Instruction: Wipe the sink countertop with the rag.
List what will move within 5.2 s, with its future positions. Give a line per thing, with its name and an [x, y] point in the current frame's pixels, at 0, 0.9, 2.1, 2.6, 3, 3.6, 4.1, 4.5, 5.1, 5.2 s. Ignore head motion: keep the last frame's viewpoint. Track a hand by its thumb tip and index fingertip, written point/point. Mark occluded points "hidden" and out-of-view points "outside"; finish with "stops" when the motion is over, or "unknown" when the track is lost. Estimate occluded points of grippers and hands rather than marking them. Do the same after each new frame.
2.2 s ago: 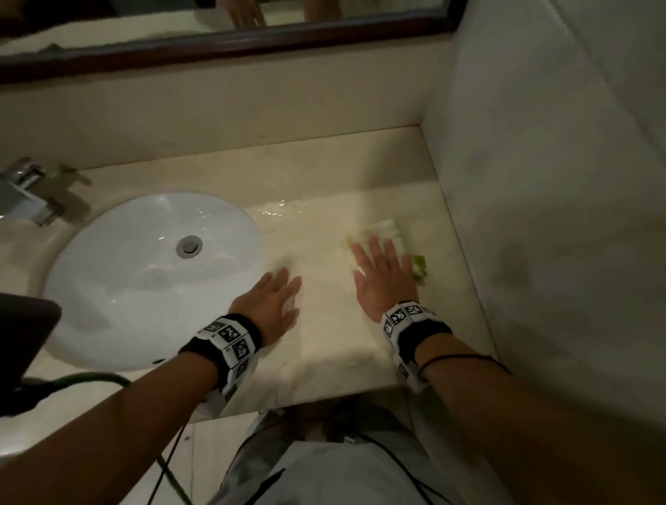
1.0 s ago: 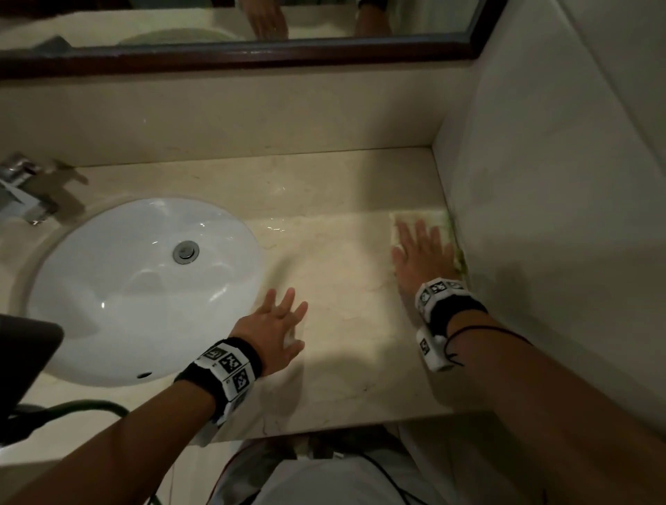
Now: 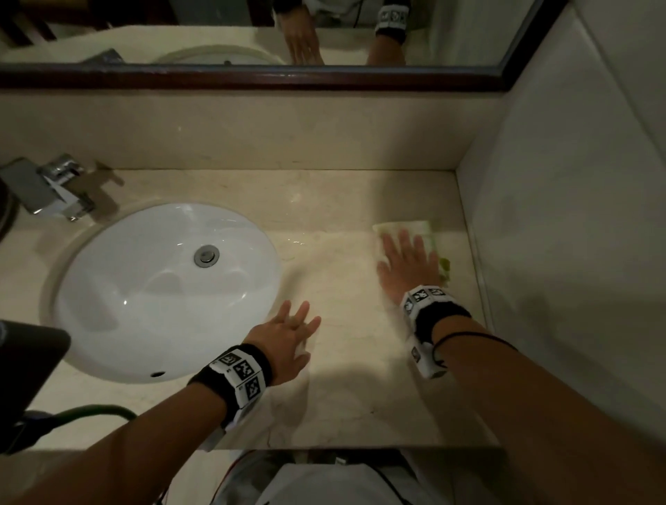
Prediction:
pale yellow rag with green trim: [408, 252] [361, 243] [318, 233] [299, 253] [295, 238] [370, 222] [377, 221] [339, 220] [426, 224] [397, 223]
left hand: [309, 353]/[319, 314] [309, 350]/[319, 314] [288, 344]/[303, 323] [266, 332]/[283, 325] [265, 337]/[282, 331] [309, 318]/[318, 288] [322, 336]/[322, 288] stops
right hand: [381, 263]/[386, 234] [343, 257]/[340, 232] [300, 251]/[295, 227] [282, 280]/[279, 257] [281, 262]/[275, 237] [350, 235]/[350, 212] [353, 232]/[358, 207] [321, 238]/[317, 215] [397, 231]/[406, 208] [372, 232]/[377, 207]

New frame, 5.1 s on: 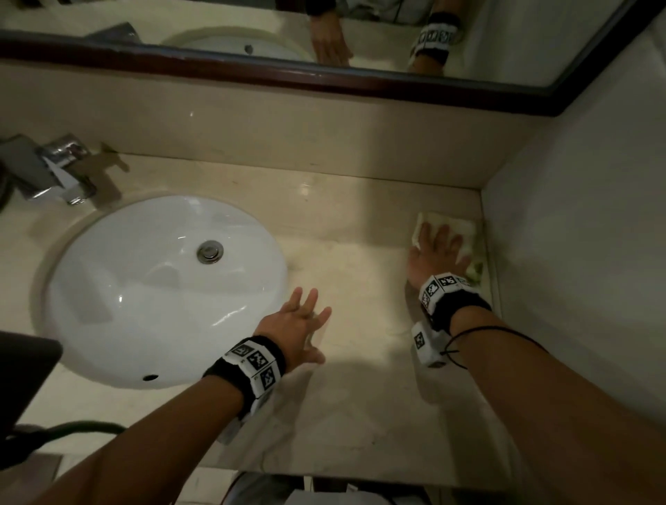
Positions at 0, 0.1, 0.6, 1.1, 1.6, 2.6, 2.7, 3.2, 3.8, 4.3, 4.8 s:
pale yellow rag with green trim: [445, 245] [415, 241] [437, 245] [450, 226] [369, 216] [348, 211] [351, 212] [413, 234] [324, 237] [237, 188] [260, 193]
left hand: [327, 356]/[330, 302] [326, 357]/[330, 302] [334, 326]/[336, 296] [334, 324]/[332, 265] [335, 323]/[332, 264] [335, 324]/[333, 264] [335, 324]/[333, 264] [334, 320]/[332, 264] [207, 253]/[223, 233] [143, 245]/[159, 227] [113, 239]/[125, 218]
right hand: [415, 249]/[426, 225] [388, 248]/[395, 221] [411, 253]/[417, 228] [418, 232]/[431, 209] [346, 235]/[344, 209] [323, 234]/[322, 205] [329, 233]/[326, 206] [385, 244]/[397, 219] [295, 231]/[324, 218] [215, 200]/[227, 174] [230, 198]/[252, 180]

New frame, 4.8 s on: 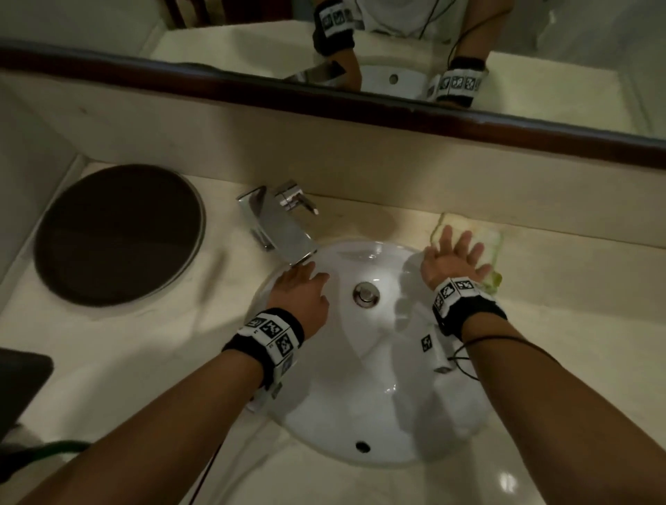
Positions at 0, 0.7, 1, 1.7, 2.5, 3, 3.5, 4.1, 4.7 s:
pale yellow rag with green trim: [464, 248] [396, 230] [414, 234] [368, 229] [394, 232] [309, 288] [213, 306] [211, 304] [193, 327]
left hand: [324, 293]/[325, 268] [256, 314]/[256, 274] [261, 319]/[257, 275] [261, 324]/[258, 276] [260, 327]/[254, 280] [229, 345]/[234, 321] [160, 347]/[173, 328] [139, 356]/[158, 339] [139, 361]/[157, 326]
right hand: [430, 251]/[447, 230] [369, 244]/[379, 218] [380, 244]/[394, 217] [354, 248]/[347, 219] [383, 247]/[378, 228] [316, 298]/[307, 267] [181, 340]/[199, 294] [175, 329]/[197, 291] [157, 363]/[173, 322]

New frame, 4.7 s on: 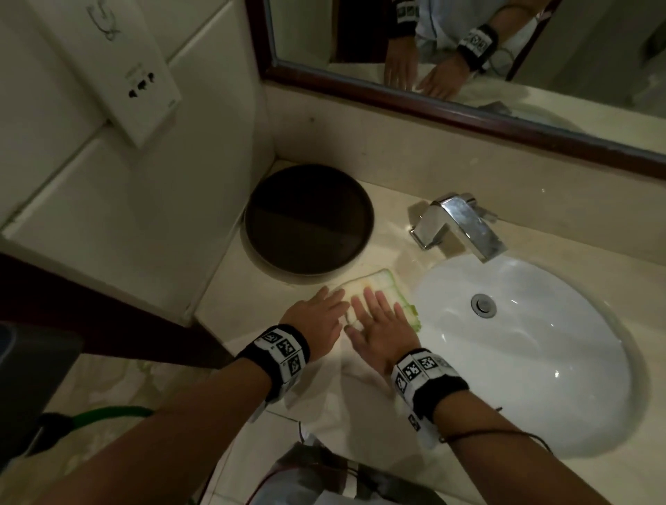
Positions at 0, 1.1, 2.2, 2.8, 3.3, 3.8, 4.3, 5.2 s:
pale yellow rag with green trim: [378, 302] [388, 287] [384, 308] [376, 370] [376, 358] [380, 308] [390, 328] [382, 282]
round dark brown tray: [308, 220] [308, 220] [308, 220] [308, 220] [308, 220] [303, 241] [279, 309] [276, 333]
left hand: [341, 321]/[349, 296] [293, 331]/[301, 309] [298, 373]/[302, 351] [314, 307]/[317, 289] [317, 249]/[321, 229] [316, 276]/[313, 248] [297, 345]/[291, 312] [302, 346]/[290, 278]
right hand: [350, 326]/[355, 296] [371, 305]/[367, 279] [368, 329]/[359, 300] [387, 414]/[358, 388] [375, 401]/[355, 370] [366, 330]/[359, 302] [376, 359]/[367, 324] [365, 297]/[359, 269]

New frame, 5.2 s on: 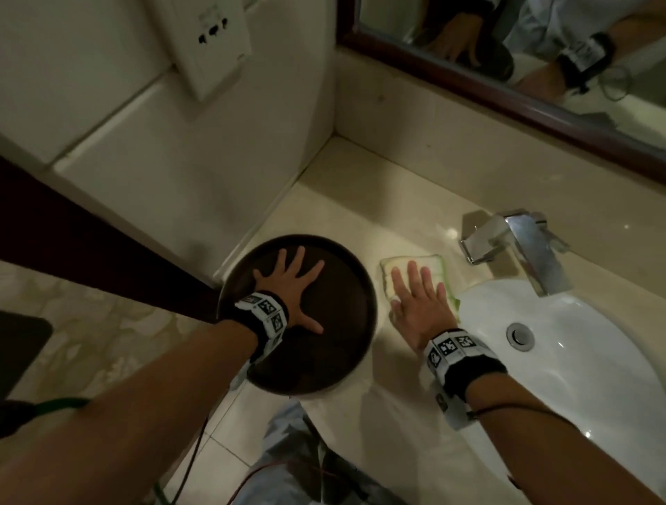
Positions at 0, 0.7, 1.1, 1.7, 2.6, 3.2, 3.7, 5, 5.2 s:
pale yellow rag with green trim: [417, 288] [396, 263] [422, 277] [313, 219] [428, 258] [314, 211] [428, 242] [393, 208] [434, 225]
round dark brown tray: [298, 314] [286, 330] stops
left hand: [320, 334]/[322, 263] [310, 350]/[312, 277] stops
right hand: [395, 300]/[395, 269] [383, 283]/[372, 254] [399, 289]/[396, 266] [294, 239]/[285, 224] [405, 266]/[405, 241] [294, 226]/[288, 209] [408, 248]/[406, 224] [371, 219]/[371, 195] [410, 231]/[414, 207]

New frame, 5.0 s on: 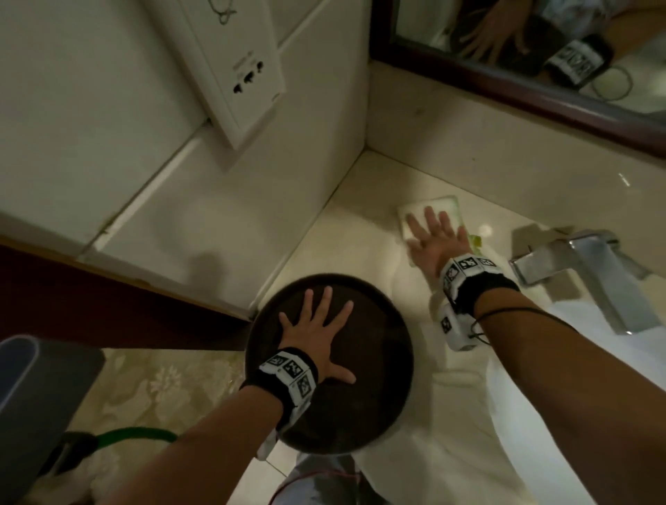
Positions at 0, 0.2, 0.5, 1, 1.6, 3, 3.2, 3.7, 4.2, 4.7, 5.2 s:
pale yellow rag with green trim: [434, 227] [481, 244] [477, 233] [398, 193] [377, 185] [474, 318] [479, 317] [477, 317] [476, 317] [460, 378] [471, 436]
round dark brown tray: [329, 363] [328, 363] [328, 362] [330, 363] [330, 361] [363, 273] [374, 255] [391, 224] stops
left hand: [352, 382]/[351, 303] [352, 382]/[351, 302] [353, 380]/[351, 301] [354, 379]/[351, 302] [352, 379]/[350, 301] [384, 295]/[390, 232] [392, 277]/[405, 217] [411, 245]/[417, 191] [418, 273]/[425, 263] [412, 367]/[418, 353] [419, 433]/[417, 419]
right hand: [410, 240]/[408, 214] [454, 251]/[456, 224] [449, 238]/[457, 214] [372, 201]/[377, 177] [351, 195]/[354, 173] [443, 338]/[448, 309] [443, 335]/[449, 306] [443, 334]/[450, 303] [446, 332]/[452, 298] [428, 409]/[418, 369] [450, 481]/[419, 436]

